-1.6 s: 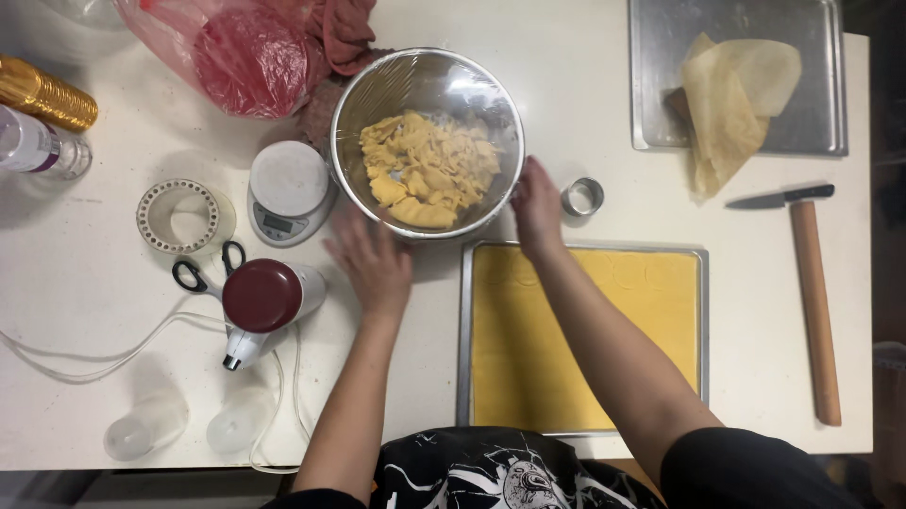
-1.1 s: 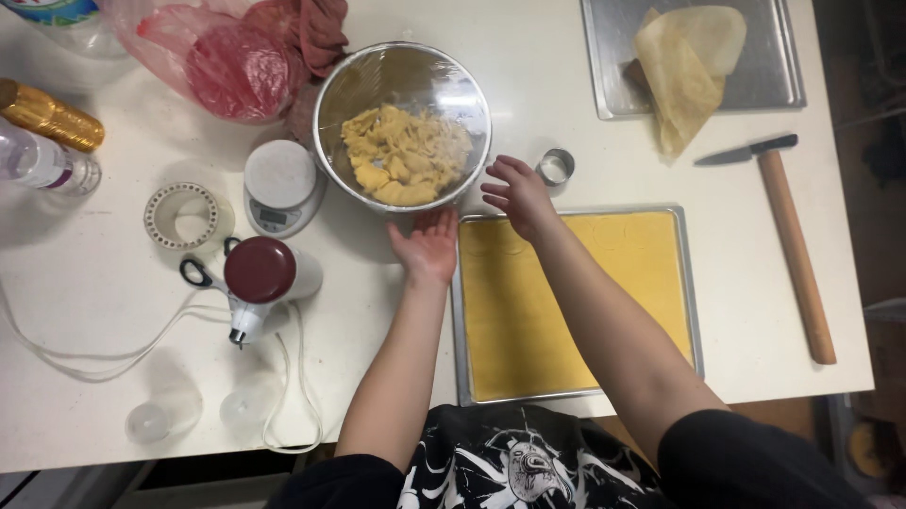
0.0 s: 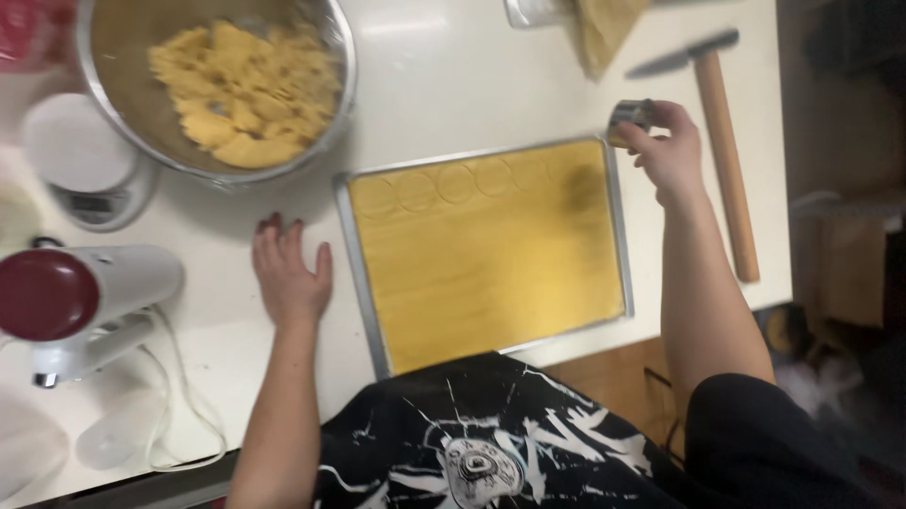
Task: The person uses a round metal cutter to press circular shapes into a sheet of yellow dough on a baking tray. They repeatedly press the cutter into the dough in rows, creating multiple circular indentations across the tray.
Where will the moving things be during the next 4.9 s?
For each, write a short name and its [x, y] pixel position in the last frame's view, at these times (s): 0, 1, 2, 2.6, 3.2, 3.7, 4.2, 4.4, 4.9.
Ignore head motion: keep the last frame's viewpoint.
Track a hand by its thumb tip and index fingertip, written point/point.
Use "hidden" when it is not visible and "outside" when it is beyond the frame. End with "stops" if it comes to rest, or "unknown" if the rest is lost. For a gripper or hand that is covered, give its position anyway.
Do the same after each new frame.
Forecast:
round metal cutter: [630, 122] [377, 246] [375, 243] [373, 241] [374, 241] [373, 234] stops
right hand: [623, 130]/[649, 107] [400, 266]/[394, 211] [391, 262]/[397, 210] [389, 261]/[397, 207] [387, 262]/[398, 208] [339, 251]/[349, 184] [357, 254]/[354, 183] [391, 248]/[378, 205] [396, 246]/[378, 216]

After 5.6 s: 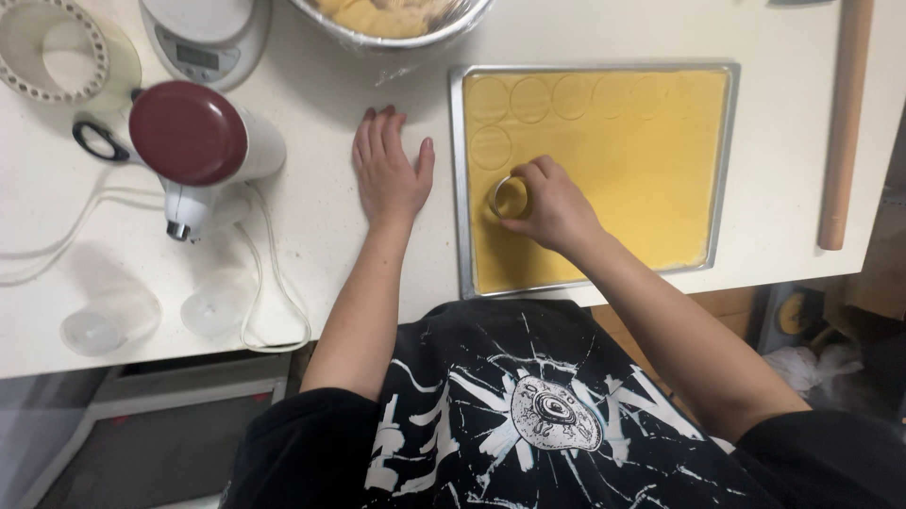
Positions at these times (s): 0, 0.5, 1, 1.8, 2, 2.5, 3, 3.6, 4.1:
round metal cutter: [511, 198] [493, 192] [494, 191] [492, 187] [490, 185] [488, 187] [493, 180] [507, 221] [503, 218]
left hand: [427, 142]/[400, 116] [426, 142]/[400, 118] [427, 141]/[401, 118] [427, 140]/[402, 117] [425, 142]/[404, 119] [423, 142]/[401, 120] [419, 148]/[399, 123] [421, 165]/[401, 141] [421, 165]/[401, 141]
right hand: [504, 221]/[517, 174] [487, 216]/[502, 170] [487, 217]/[503, 170] [484, 214]/[499, 167] [489, 209]/[487, 180] [488, 210]/[488, 171] [494, 205]/[491, 168] [504, 245]/[508, 198] [498, 240]/[508, 196]

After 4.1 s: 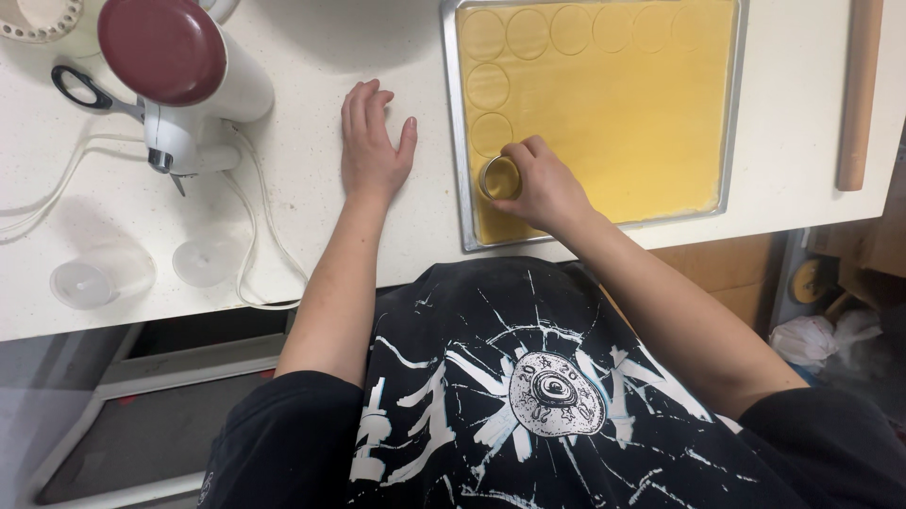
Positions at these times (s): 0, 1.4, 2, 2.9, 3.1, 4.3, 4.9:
round metal cutter: [500, 178] [494, 177] [491, 176] [505, 217] stops
right hand: [494, 202]/[504, 154] [490, 206]/[502, 152] [487, 203]/[504, 163] [500, 244]/[508, 195] [500, 244]/[508, 194] [517, 244]/[525, 181] [528, 251]/[530, 198]

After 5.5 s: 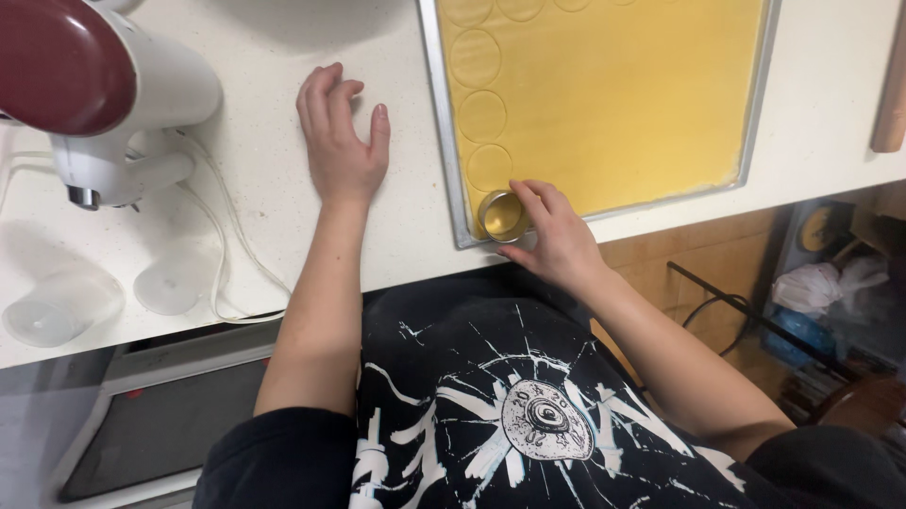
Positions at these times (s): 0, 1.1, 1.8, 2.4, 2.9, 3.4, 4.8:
round metal cutter: [503, 215] [509, 217] [519, 214] [514, 215] [513, 218] [520, 209] [528, 67]
left hand: [382, 108]/[362, 90] [381, 111]/[362, 95] [384, 114]/[361, 96] [384, 113]/[361, 95] [385, 114]/[362, 96] [379, 117]/[357, 99] [387, 129]/[365, 106]
right hand: [504, 252]/[514, 184] [509, 248]/[516, 192] [523, 244]/[528, 190] [517, 245]/[521, 190] [515, 246]/[518, 191] [520, 239]/[530, 182] [526, 108]/[547, 35]

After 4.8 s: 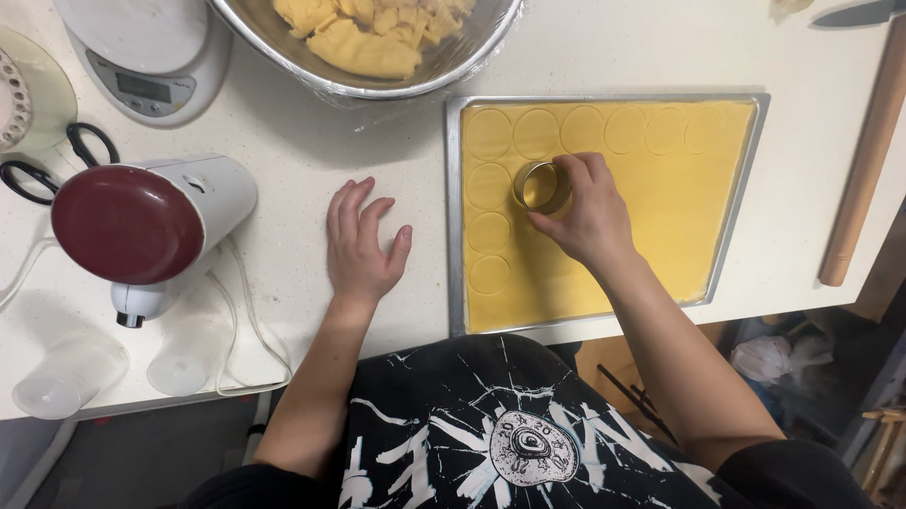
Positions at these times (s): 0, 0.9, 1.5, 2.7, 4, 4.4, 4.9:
round metal cutter: [539, 185] [540, 187] [539, 187] [535, 186] [608, 214] [792, 222] [790, 221]
baking tray with yellow dough sheet: [602, 212] [602, 212] [602, 212] [602, 212] [602, 212] [602, 212] [585, 219]
left hand: [407, 227]/[388, 204] [408, 229]/[391, 207] [409, 229]/[392, 207] [408, 228]/[391, 205] [395, 210]/[377, 195] [391, 211]/[375, 198] [425, 115]/[417, 94]
right hand: [534, 218]/[558, 162] [535, 219]/[559, 163] [535, 220]/[559, 162] [533, 219]/[554, 160] [584, 220]/[619, 173] [751, 216]/[803, 207] [740, 120]/[742, 104]

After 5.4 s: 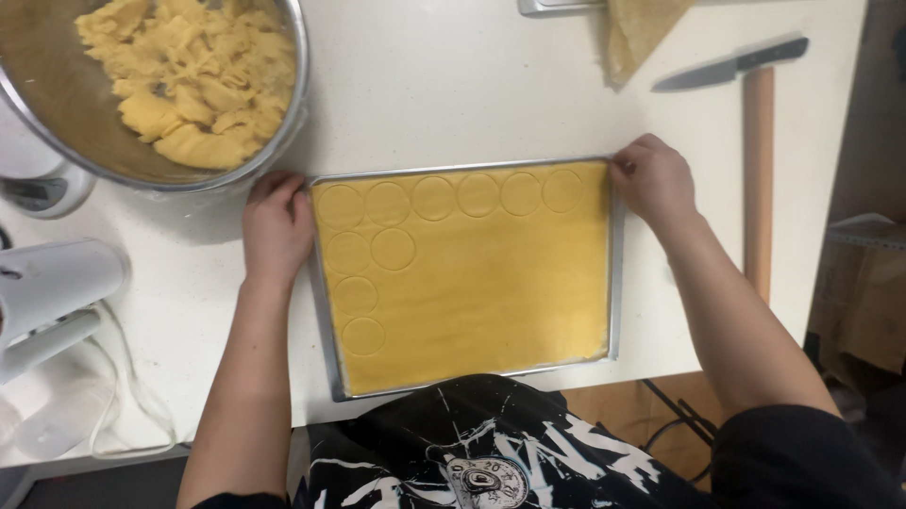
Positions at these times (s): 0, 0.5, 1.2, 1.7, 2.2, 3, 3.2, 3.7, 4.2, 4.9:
round metal cutter: [682, 263] [682, 263] [682, 263] [682, 263] [682, 263] [682, 263] [682, 263] [682, 242] [680, 260] [414, 266]
left hand: [300, 192]/[303, 177] [301, 189]/[302, 185] [304, 193]/[300, 190] [306, 194]/[300, 192] [303, 190]/[293, 186] [320, 338]/[301, 317] [355, 369]/[310, 319] [370, 378]/[324, 313] [369, 391]/[325, 316] [311, 310]/[318, 310]
right hand: [616, 165]/[619, 164] [616, 170]/[618, 167] [613, 172]/[618, 167] [616, 169]/[620, 164] [620, 164]/[627, 156] [680, 275]/[733, 258] [666, 263]/[733, 239] [666, 228]/[717, 200] [682, 223]/[724, 212] [460, 268]/[470, 210]

